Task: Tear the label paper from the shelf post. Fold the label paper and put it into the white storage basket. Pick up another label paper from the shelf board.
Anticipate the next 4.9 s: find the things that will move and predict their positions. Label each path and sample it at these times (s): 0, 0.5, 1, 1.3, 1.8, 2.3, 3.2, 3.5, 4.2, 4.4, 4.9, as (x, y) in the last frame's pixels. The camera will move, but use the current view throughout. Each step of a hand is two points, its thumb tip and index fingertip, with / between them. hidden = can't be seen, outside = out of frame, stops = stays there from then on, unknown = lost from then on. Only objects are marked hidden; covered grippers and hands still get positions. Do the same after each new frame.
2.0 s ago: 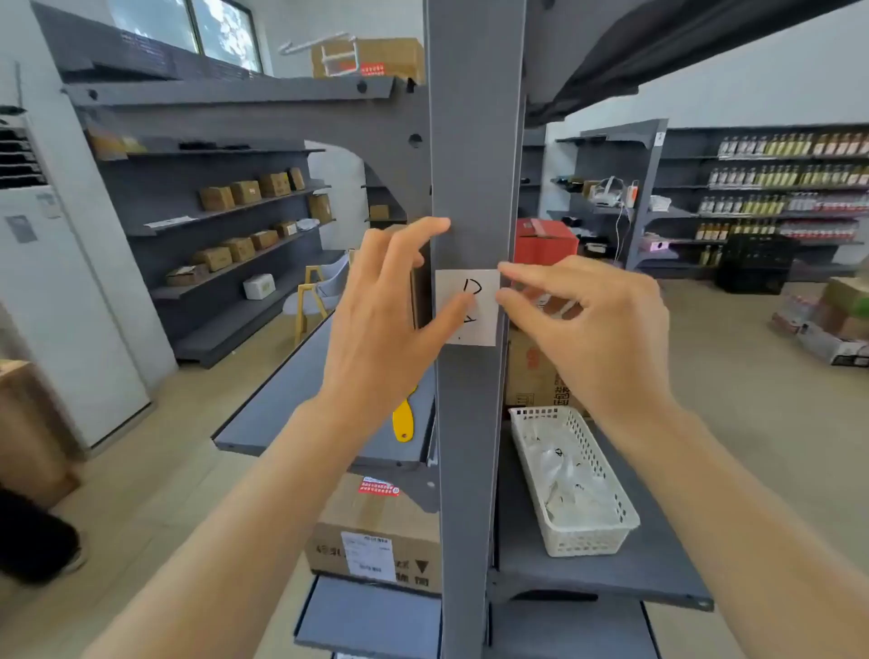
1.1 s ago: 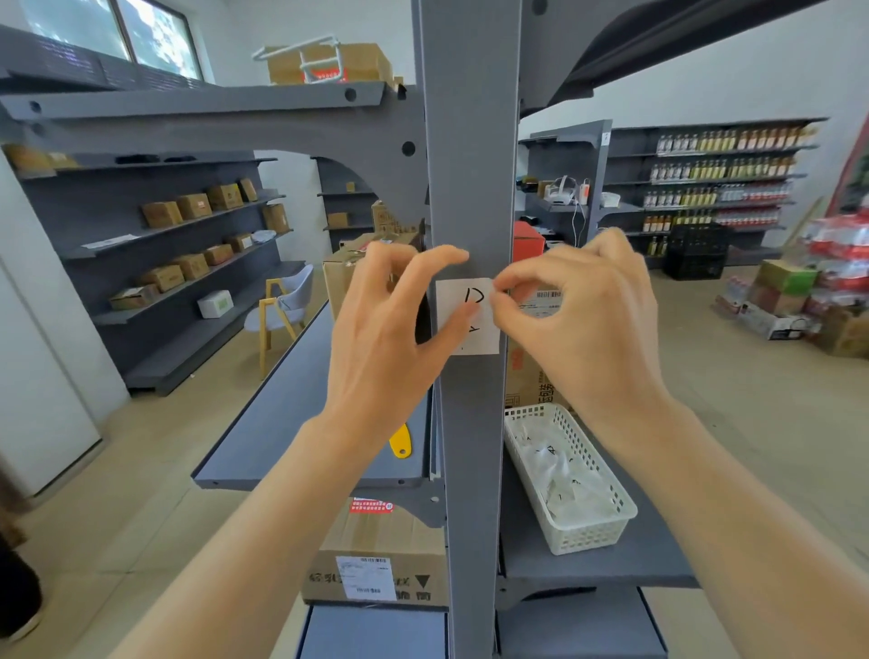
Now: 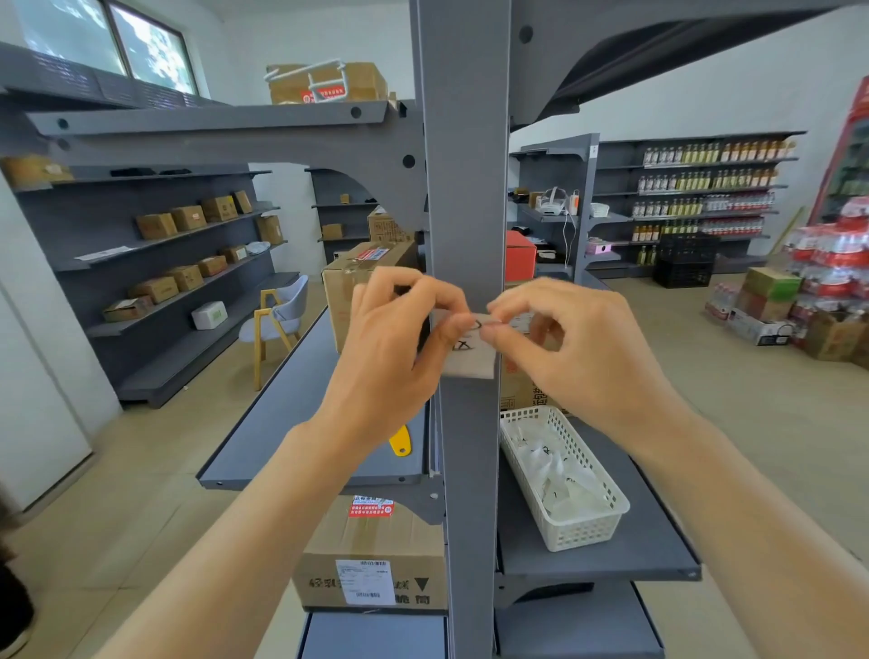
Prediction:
white paper label marked D: (468, 345) (491, 291) (509, 300) (538, 325) (585, 349) (637, 357) (573, 389) (549, 437) stops
left hand: (468, 314)/(461, 311) (489, 304)/(452, 233) (501, 323)/(498, 294) (518, 318)/(510, 319) (592, 347)/(600, 247) (653, 342)/(667, 362) (581, 353)/(568, 334) (566, 362)/(534, 322) (588, 354)/(588, 321) (546, 368)/(569, 344) (309, 370)/(313, 340)
right hand: (486, 327)/(491, 331) (515, 268)/(515, 269) (516, 304)/(495, 271) (534, 326)/(527, 315) (589, 362)/(580, 334) (680, 371)/(675, 370) (603, 377)/(591, 358) (571, 399)/(557, 391) (609, 349)/(628, 347) (580, 338)/(597, 331) (342, 357)/(330, 325)

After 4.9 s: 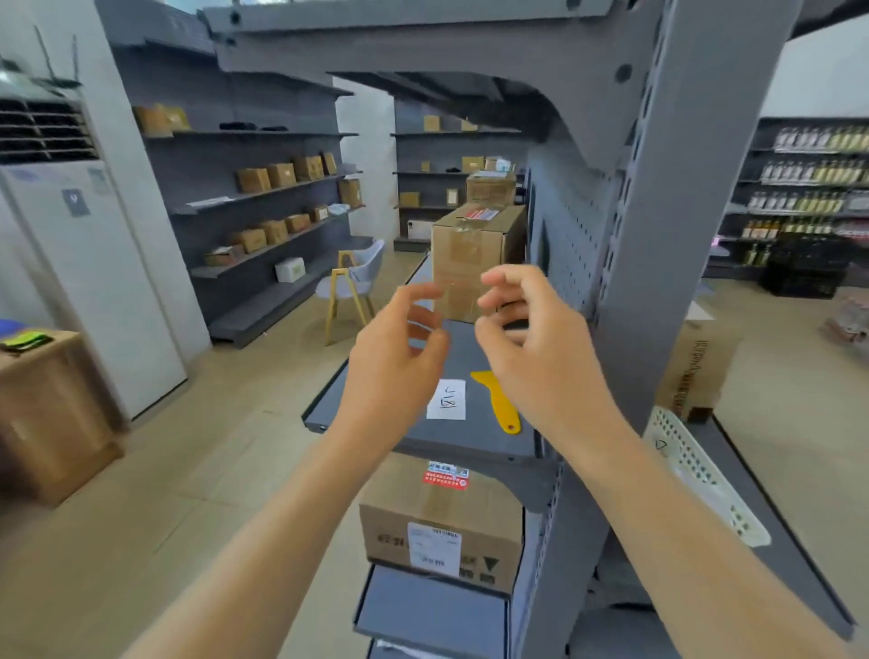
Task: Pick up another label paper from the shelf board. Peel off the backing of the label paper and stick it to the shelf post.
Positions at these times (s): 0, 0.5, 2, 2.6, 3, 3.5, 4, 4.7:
white paper label marked C: (447, 399) (449, 399) (475, 374) (468, 384) (459, 353) (460, 364) (467, 374) (449, 356)
left hand: (439, 327)/(446, 295) (444, 399)/(429, 370) (409, 315)/(438, 326) (436, 340)/(459, 356) (443, 342)/(467, 350) (448, 348)/(461, 352) (449, 359)/(466, 361) (445, 358)/(462, 373)
right hand: (485, 316)/(478, 279) (451, 388)/(466, 368) (456, 326)/(442, 325) (461, 334)/(473, 321) (466, 352)/(458, 339) (469, 362)/(458, 346) (477, 367)/(466, 358) (461, 371)/(453, 356)

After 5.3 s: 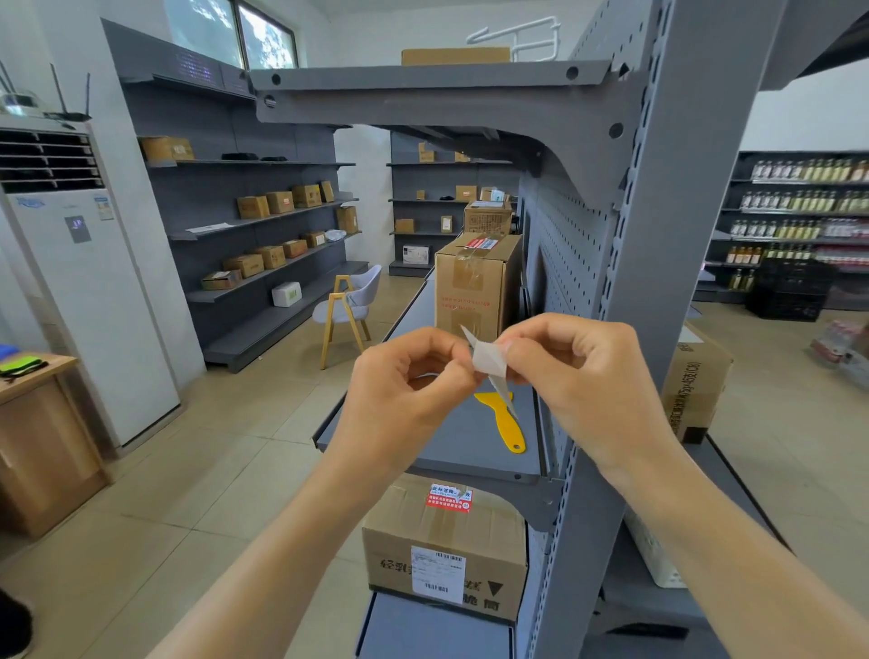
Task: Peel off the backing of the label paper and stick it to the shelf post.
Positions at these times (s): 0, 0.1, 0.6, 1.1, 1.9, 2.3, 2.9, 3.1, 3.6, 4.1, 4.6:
white paper label marked C: (489, 359) (494, 348) (645, 295) outside (805, 431) (813, 418) outside (791, 324) (663, 319) (657, 321) (651, 319)
white label backing sheet: (500, 387) (502, 384) (510, 332) (860, 516) (714, 470) hidden hidden hidden hidden hidden hidden
left hand: (479, 358)/(485, 368) (468, 354)/(478, 366) (454, 339)/(479, 357) (782, 456)/(811, 484) (724, 417)/(723, 420) (801, 412)/(801, 396) (845, 338)/(826, 319) (752, 315)/(747, 301) (646, 258)/(632, 279) (659, 251)/(627, 272) (628, 261)/(586, 268)
right hand: (503, 344)/(487, 349) (517, 334)/(499, 341) (717, 279)/(709, 298) outside (868, 430)/(841, 430) (862, 410)/(841, 410) outside/(851, 315) (819, 289)/(820, 271) (688, 277)/(687, 293) (681, 278)/(681, 293) (693, 271)/(702, 285)

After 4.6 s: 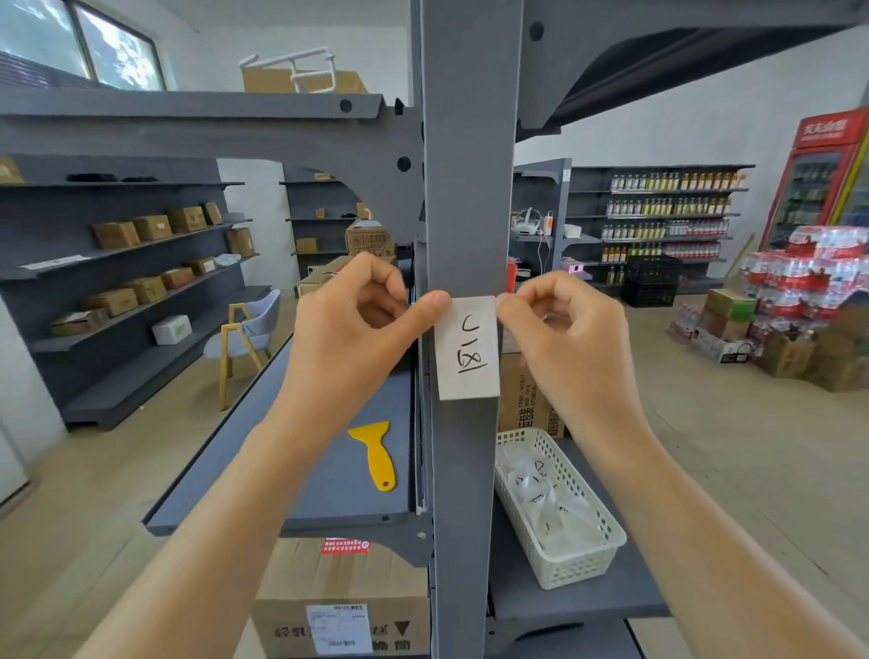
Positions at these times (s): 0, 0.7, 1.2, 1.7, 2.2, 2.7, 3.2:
left hand: (438, 292)/(401, 301) (460, 363)/(419, 346) (449, 282)/(417, 272) (460, 388)/(413, 336) (440, 314)/(399, 277) (453, 370)/(421, 339) (462, 379)/(424, 381)
right hand: (501, 296)/(509, 310) (464, 359)/(520, 352) (460, 288)/(512, 296) (462, 391)/(519, 367) (475, 301)/(527, 301) (464, 377)/(515, 375) (460, 385)/(508, 378)

